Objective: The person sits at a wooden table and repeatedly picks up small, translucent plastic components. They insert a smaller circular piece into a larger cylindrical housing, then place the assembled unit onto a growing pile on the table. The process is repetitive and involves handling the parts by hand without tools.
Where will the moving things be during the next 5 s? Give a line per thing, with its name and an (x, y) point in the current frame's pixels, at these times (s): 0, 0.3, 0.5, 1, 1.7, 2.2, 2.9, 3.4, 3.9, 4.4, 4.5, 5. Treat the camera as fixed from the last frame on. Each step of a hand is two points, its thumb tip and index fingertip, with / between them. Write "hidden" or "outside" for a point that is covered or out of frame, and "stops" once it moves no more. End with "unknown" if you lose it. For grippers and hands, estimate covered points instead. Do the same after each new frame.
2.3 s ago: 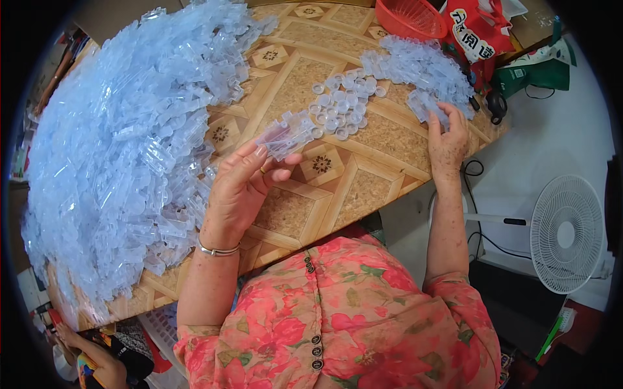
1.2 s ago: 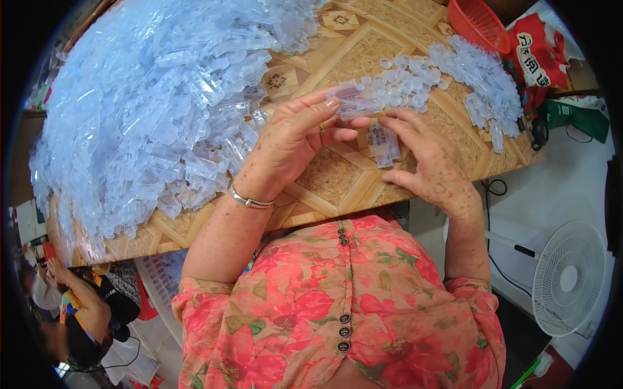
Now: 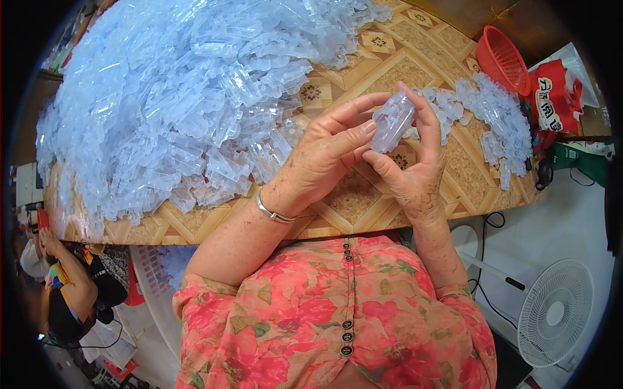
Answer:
translucent plastic housing shell: (391, 122) (396, 123) (398, 125) (401, 128) (401, 132) (409, 130) (404, 136) (409, 135) (406, 131) (405, 131) (406, 132) (398, 129)
left hand: (374, 125)/(385, 97) (380, 131)/(391, 98) (380, 132)/(391, 99) (382, 137)/(392, 102) (384, 143)/(394, 109) (399, 165)/(409, 114) (387, 139)/(401, 110) (389, 141)/(402, 108) (387, 141)/(398, 110) (387, 143)/(398, 115) (387, 143)/(400, 117) (393, 161)/(394, 115)
right hand: (364, 154)/(408, 91) (367, 154)/(411, 91) (367, 153)/(415, 91) (369, 158)/(420, 96) (368, 161)/(419, 100) (375, 151)/(428, 101) (369, 159)/(423, 100) (373, 165)/(428, 101) (369, 160)/(426, 102) (369, 158)/(422, 103) (369, 157)/(424, 105) (362, 150)/(416, 104)

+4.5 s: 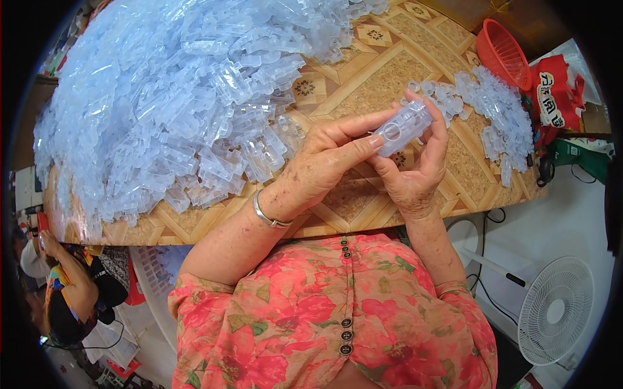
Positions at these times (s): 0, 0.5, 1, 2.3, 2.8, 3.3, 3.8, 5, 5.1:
translucent plastic housing shell: (402, 127) (394, 125) (401, 126) (396, 126) (394, 127) (393, 126) (397, 127) (389, 159) (386, 158)
left hand: (382, 140)/(396, 112) (389, 158)/(390, 110) (381, 135)/(394, 106) (380, 141)/(393, 102) (373, 130)/(389, 98) (377, 134)/(392, 101) (384, 145)/(395, 104) (370, 161)/(391, 145) (368, 160)/(389, 145)
right hand: (364, 154)/(421, 99) (358, 147)/(413, 99) (362, 151)/(421, 98) (364, 149)/(411, 100) (362, 152)/(409, 101) (362, 152)/(408, 98) (362, 151)/(412, 97) (388, 173)/(400, 150) (385, 174)/(398, 149)

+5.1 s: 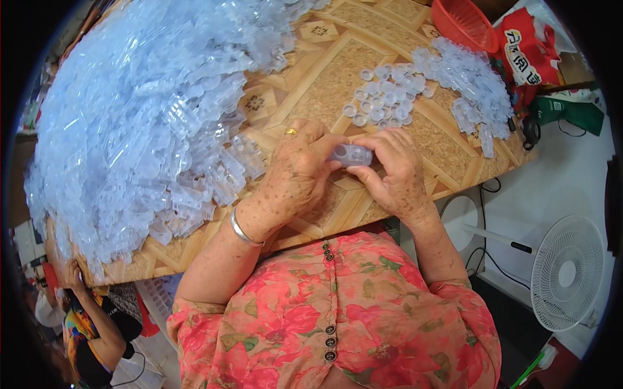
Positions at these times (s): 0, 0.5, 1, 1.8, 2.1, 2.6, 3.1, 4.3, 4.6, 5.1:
translucent plastic housing shell: (349, 155) (348, 154) (347, 155) (346, 152) (345, 155) (345, 154) (351, 155) (341, 189) hidden hidden
small round plastic cap: hidden (427, 95) (420, 143) hidden hidden (345, 148) hidden hidden hidden hidden
left hand: (331, 161)/(348, 141) (333, 165)/(346, 137) (333, 170)/(341, 136) (339, 164)/(340, 141) (341, 165)/(342, 144) (341, 168)/(340, 138) (342, 151)/(340, 139) (320, 178)/(331, 170) (201, 302)/(195, 287) (283, 111)/(284, 82)
right hand: (353, 171)/(360, 144) (428, 102)/(431, 89) (425, 140)/(423, 133) (353, 160)/(351, 142) (349, 160)/(350, 145) (355, 156)/(356, 125) (355, 143)/(355, 144) (358, 151)/(352, 149) (355, 160)/(351, 158) (362, 161)/(356, 159)

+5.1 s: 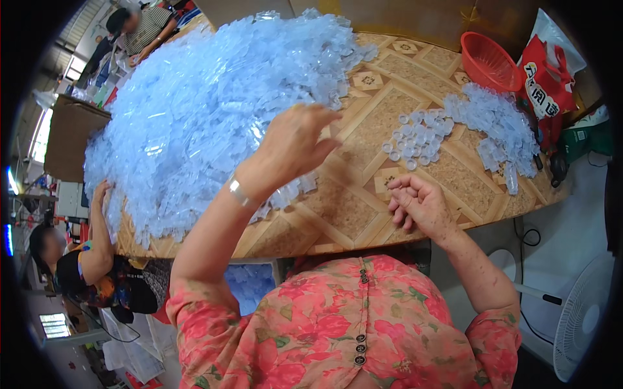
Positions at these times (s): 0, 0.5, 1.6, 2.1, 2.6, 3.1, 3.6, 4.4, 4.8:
translucent plastic housing shell: hidden (368, 50) (359, 151) (376, 156) (371, 153) stops
translucent plastic insert piece: hidden hidden hidden hidden hidden hidden (490, 157) (447, 168) (444, 167)
left hand: (332, 143)/(335, 120) (375, 77)/(373, 68) (356, 161)/(355, 135) (366, 150)/(377, 146) (341, 133)/(377, 136) (336, 132)/(377, 139) (337, 136)/(369, 140) (347, 143)/(371, 139) (351, 142)/(376, 135)
right hand: (393, 190)/(389, 190) (391, 200)/(386, 194) (399, 193)/(393, 187) (419, 184)/(417, 177) (485, 166)/(489, 157) (455, 165)/(461, 153) (485, 172)/(494, 162) (457, 192)/(449, 151) (442, 193)/(447, 146)

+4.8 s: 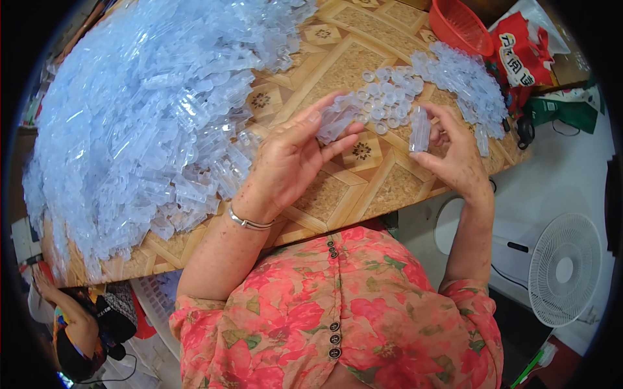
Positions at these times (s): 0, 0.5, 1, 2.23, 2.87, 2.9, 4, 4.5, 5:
translucent plastic housing shell: (338, 117) (353, 118) (353, 120) (353, 126) (364, 140) (362, 142) (356, 152) stops
translucent plastic insert piece: (420, 130) (361, 122) hidden hidden hidden hidden hidden hidden hidden
small round plastic cap: hidden hidden hidden hidden hidden hidden (406, 155) (386, 149) (355, 149)
left hand: (318, 107)/(343, 96) (333, 121)/(348, 90) (339, 128)/(352, 92) (353, 152)/(353, 101) (356, 155)/(362, 131) (355, 156)/(361, 133) (346, 168)/(351, 136) (348, 167)/(348, 138) (351, 164)/(351, 142)
right hand: (418, 158)/(422, 108) (345, 153)/(371, 92) (346, 150)/(367, 91) (338, 151)/(370, 105) (373, 147)/(375, 123) (371, 149)/(374, 126) (410, 156)/(406, 149) (382, 158)/(380, 137) (359, 159)/(358, 140)

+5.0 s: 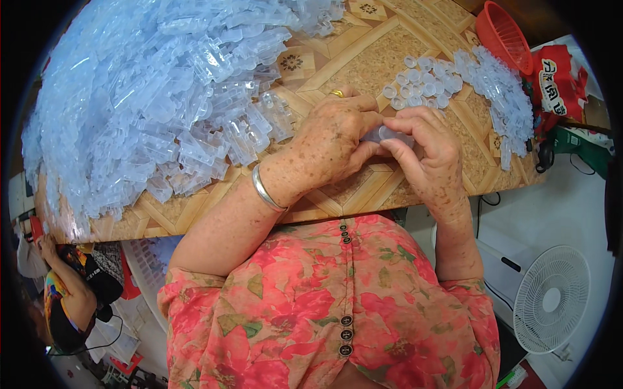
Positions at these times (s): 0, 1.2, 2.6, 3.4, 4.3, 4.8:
translucent plastic housing shell: (387, 137) (381, 149) hidden hidden hidden hidden
translucent plastic housing shell: hidden hidden hidden hidden (315, 72) (401, 113)
left hand: (378, 147)/(381, 124) (382, 135)/(392, 127) (269, 168)/(272, 121) (296, 116)/(310, 81) (297, 82)/(311, 51) (398, 134)/(398, 93)
right hand: (388, 144)/(391, 123) (383, 137)/(371, 132) (389, 151)/(382, 138) (390, 157)/(383, 145) (391, 161)/(386, 148) (391, 151)/(406, 116)

